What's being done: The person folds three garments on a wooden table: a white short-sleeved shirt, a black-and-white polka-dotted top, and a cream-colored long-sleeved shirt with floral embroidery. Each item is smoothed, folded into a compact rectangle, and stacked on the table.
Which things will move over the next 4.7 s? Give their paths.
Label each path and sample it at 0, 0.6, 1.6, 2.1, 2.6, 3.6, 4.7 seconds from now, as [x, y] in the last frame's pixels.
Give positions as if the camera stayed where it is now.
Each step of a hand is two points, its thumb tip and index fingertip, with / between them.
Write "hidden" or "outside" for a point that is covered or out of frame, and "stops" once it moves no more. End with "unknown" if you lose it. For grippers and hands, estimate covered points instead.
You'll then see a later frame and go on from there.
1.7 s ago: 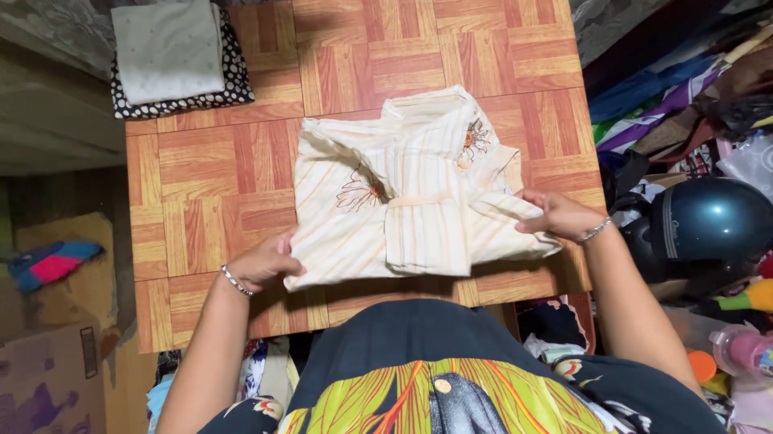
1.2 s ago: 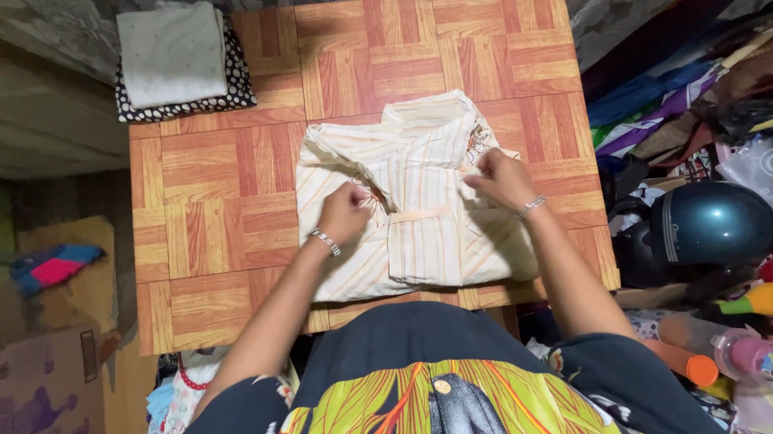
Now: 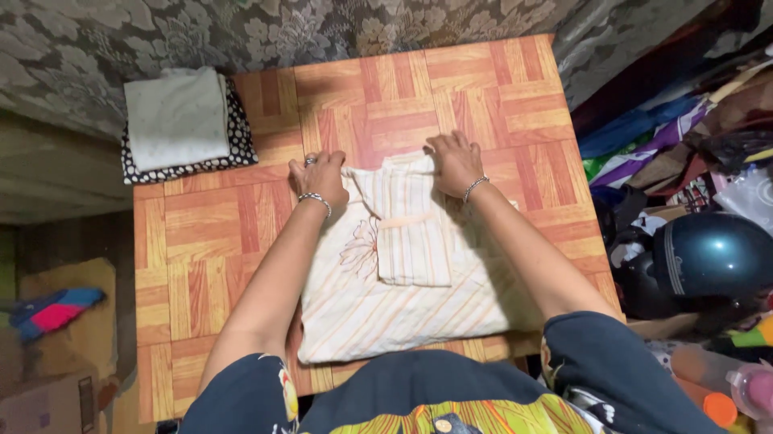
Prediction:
cream striped shirt with floral embroidery: [411, 259] [406, 190] [402, 216] [403, 219] [406, 222] [402, 222] [408, 224]
left hand: [339, 185]/[342, 158] [330, 122]/[338, 114] [370, 209]/[354, 183] [352, 219]/[328, 189] [352, 218]/[329, 190] [349, 215]/[321, 187] [347, 217]/[320, 192]
right hand: [439, 175]/[427, 141] [448, 105]/[447, 95] [402, 201]/[414, 171] [483, 163]/[496, 167] [507, 156]/[512, 166] [392, 179]/[397, 176] [491, 173]/[500, 177]

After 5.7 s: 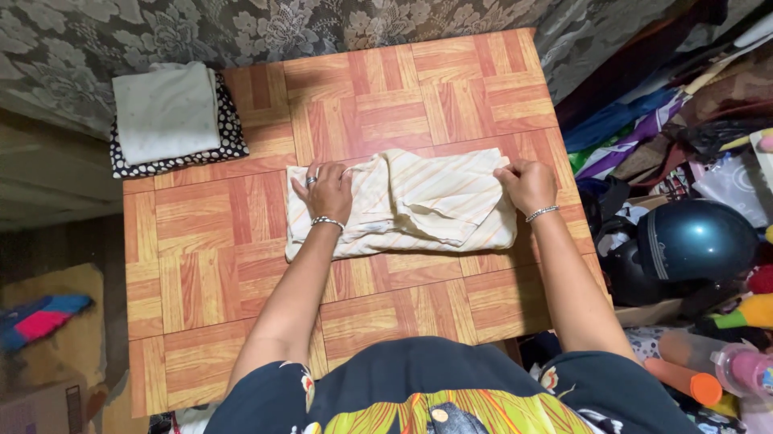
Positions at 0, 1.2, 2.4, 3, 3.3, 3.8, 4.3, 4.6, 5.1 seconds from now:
cream striped shirt with floral embroidery: [405, 203] [409, 198] [394, 174] [395, 186] [392, 189] [397, 190] [430, 181] [427, 184] [435, 185]
left hand: [350, 173]/[347, 173] [317, 173]/[323, 165] [337, 182]/[341, 176] [335, 166]/[315, 143] [309, 180]/[270, 161] [332, 193]/[316, 176] [398, 167]/[408, 144] [396, 188]/[389, 161] [403, 207]/[395, 167]
right hand: [498, 175]/[504, 175] [492, 149]/[495, 151] [475, 166]/[471, 154] [496, 176]/[513, 166] [387, 186]/[383, 159] [354, 219]/[356, 190] [422, 189]/[429, 166] [438, 198]/[439, 164] [381, 176]/[395, 154]

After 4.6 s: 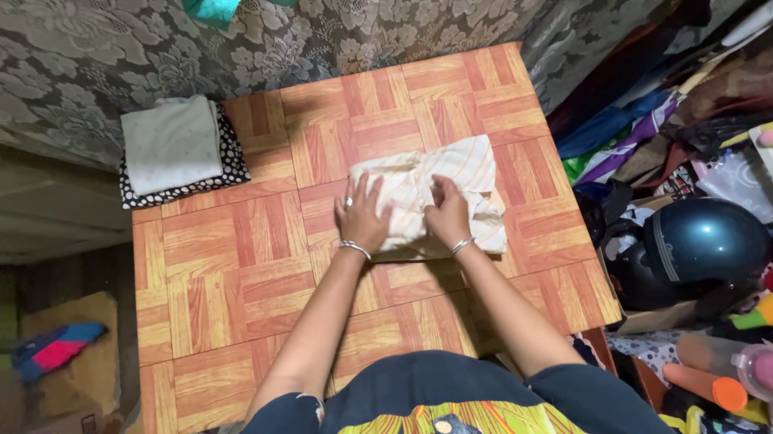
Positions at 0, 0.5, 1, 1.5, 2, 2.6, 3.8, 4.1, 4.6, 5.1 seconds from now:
cream striped shirt with floral embroidery: [423, 199] [430, 199] [428, 198] [476, 187] [428, 221] [427, 253] [416, 260] [420, 95] [428, 178] [416, 210]
left hand: [391, 205]/[384, 179] [400, 223]/[390, 185] [379, 227]/[348, 206] [413, 221]/[394, 196] [376, 203]/[379, 218] [374, 192]/[373, 188] [374, 215]/[369, 190] [331, 118]/[336, 110] [327, 232]/[338, 222] [366, 183]/[385, 192]
right hand: [434, 212]/[433, 179] [375, 194]/[389, 171] [384, 279]/[402, 214] [490, 206]/[476, 202] [479, 212]/[462, 227] [467, 205]/[460, 218] [432, 221]/[442, 194] [461, 128]/[474, 105] [461, 219]/[452, 212] [463, 207]/[456, 210]

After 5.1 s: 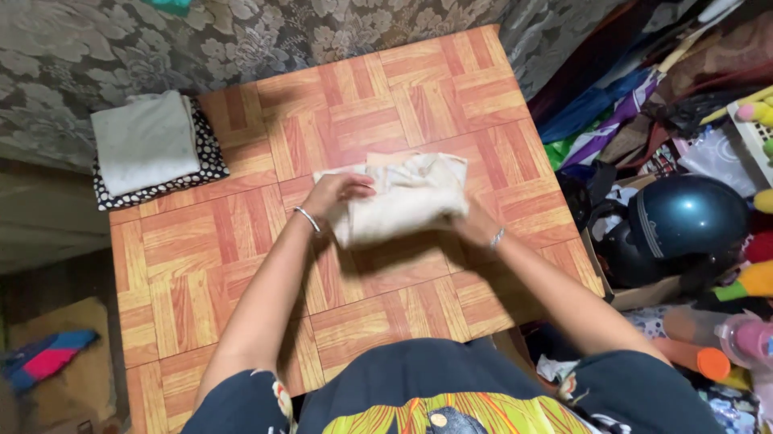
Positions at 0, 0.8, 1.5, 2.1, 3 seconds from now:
cream striped shirt with floral embroidery: [399, 199] [385, 199] [392, 211] [392, 212] [295, 189]
left hand: [347, 174]/[367, 182] [337, 210]/[340, 214] [337, 220]/[328, 216] [370, 202]/[354, 183] [258, 201]/[251, 193]
right hand: [445, 194]/[439, 198] [431, 192]/[431, 178] [448, 189]/[455, 177] [417, 190]/[431, 171] [332, 184]/[336, 169]

